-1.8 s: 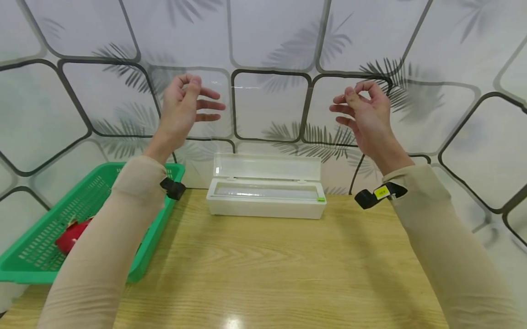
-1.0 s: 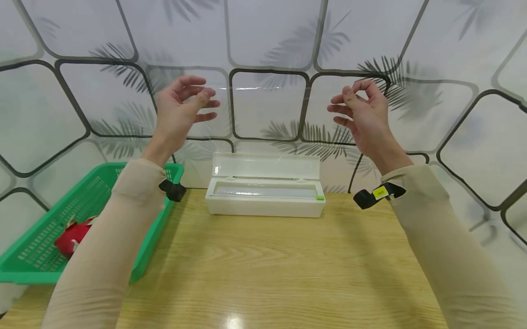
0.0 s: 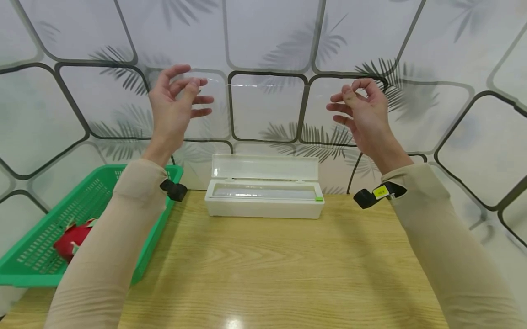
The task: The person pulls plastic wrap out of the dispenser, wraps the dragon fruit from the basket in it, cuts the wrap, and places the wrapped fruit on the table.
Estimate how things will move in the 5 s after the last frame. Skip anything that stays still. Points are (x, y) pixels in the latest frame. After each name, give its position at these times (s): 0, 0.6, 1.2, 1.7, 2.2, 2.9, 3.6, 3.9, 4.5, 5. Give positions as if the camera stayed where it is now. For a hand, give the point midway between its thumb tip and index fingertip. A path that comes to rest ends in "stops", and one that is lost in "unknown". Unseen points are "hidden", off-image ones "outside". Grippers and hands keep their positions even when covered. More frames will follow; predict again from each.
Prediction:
clear plastic wrap sheet: (268, 134) (268, 133) (270, 135) (270, 132) (270, 128) (270, 124) (271, 120) (272, 126) (275, 155) (275, 178)
left hand: (194, 74) (195, 71) (210, 89) (206, 80) (204, 74) (205, 61) (201, 53) (197, 65) (204, 116) (208, 150)
right hand: (345, 89) (347, 85) (346, 86) (347, 84) (348, 77) (355, 67) (365, 62) (370, 75) (376, 124) (361, 158)

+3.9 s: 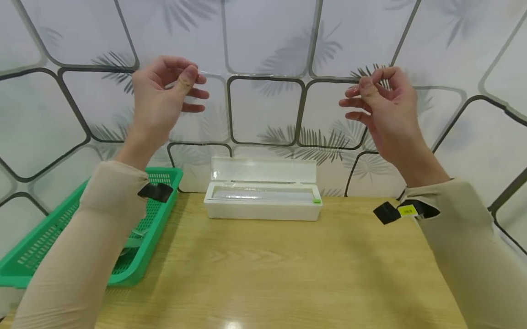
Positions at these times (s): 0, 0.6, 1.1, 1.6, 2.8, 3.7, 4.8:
clear plastic wrap sheet: (270, 130) (273, 158) (273, 180) (271, 207) (269, 239) (270, 260) (269, 264)
left hand: (198, 71) (204, 120) (208, 153) (216, 189) (225, 234) (229, 305) (221, 315)
right hand: (364, 81) (370, 128) (356, 160) (340, 209) (338, 247) (323, 304) (313, 296)

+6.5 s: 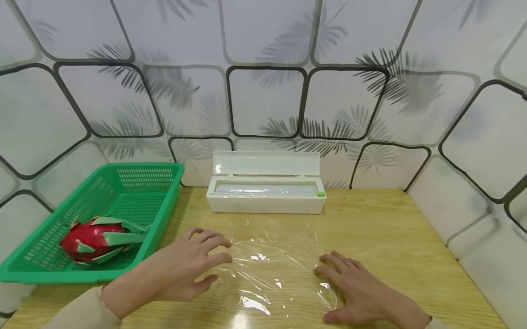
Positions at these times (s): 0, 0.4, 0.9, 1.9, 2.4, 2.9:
left hand: (224, 268) (219, 265) (210, 252) (181, 220) (162, 219) (136, 231)

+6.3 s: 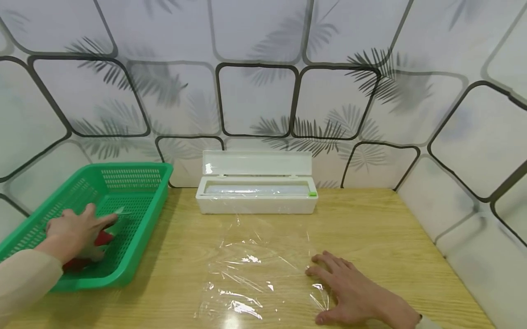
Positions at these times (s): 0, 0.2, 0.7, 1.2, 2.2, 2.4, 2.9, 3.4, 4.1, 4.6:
red dragon fruit: (86, 240) (86, 229) (92, 209) (98, 201) (114, 205) (122, 207) (143, 210) (158, 214) (172, 218) (182, 219)
left hand: (112, 233) (108, 226) (112, 214) (116, 206) (138, 209) (145, 210) (164, 214) (178, 219) (189, 223) (198, 224)

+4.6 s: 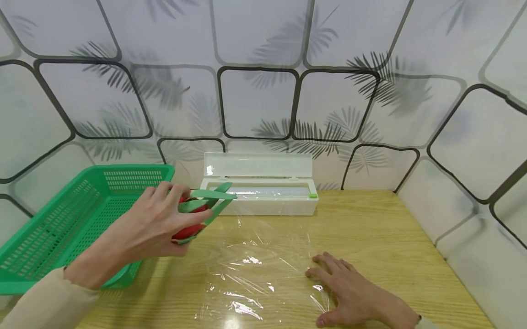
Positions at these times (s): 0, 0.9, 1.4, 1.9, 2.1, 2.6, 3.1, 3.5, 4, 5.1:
red dragon fruit: (184, 219) (210, 226) (226, 230) (243, 239) (249, 243) (252, 244) (258, 246) (261, 245) (263, 245) (263, 249)
left hand: (200, 225) (223, 232) (236, 237) (251, 249) (257, 254) (260, 255) (266, 256) (269, 254) (270, 256) (273, 261)

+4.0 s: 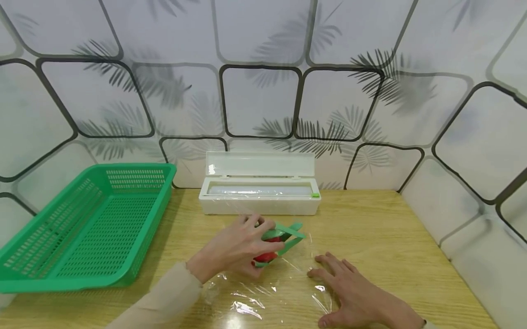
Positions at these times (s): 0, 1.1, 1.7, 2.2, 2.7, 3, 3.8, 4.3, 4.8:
clear plastic wrap sheet: (266, 271) (266, 271) (264, 271) (264, 271) (265, 267) (266, 264) (266, 257) (260, 249) (262, 253)
red dragon fruit: (265, 245) (265, 249) (259, 248) (259, 248) (259, 248) (259, 248) (260, 248) (259, 225) (257, 230)
left hand: (272, 256) (275, 261) (221, 324) (215, 295) (219, 276) (217, 265) (217, 272) (200, 278) (199, 281)
right hand: (311, 296) (311, 297) (323, 302) (323, 317) (320, 311) (319, 309) (339, 291) (342, 289) (334, 299)

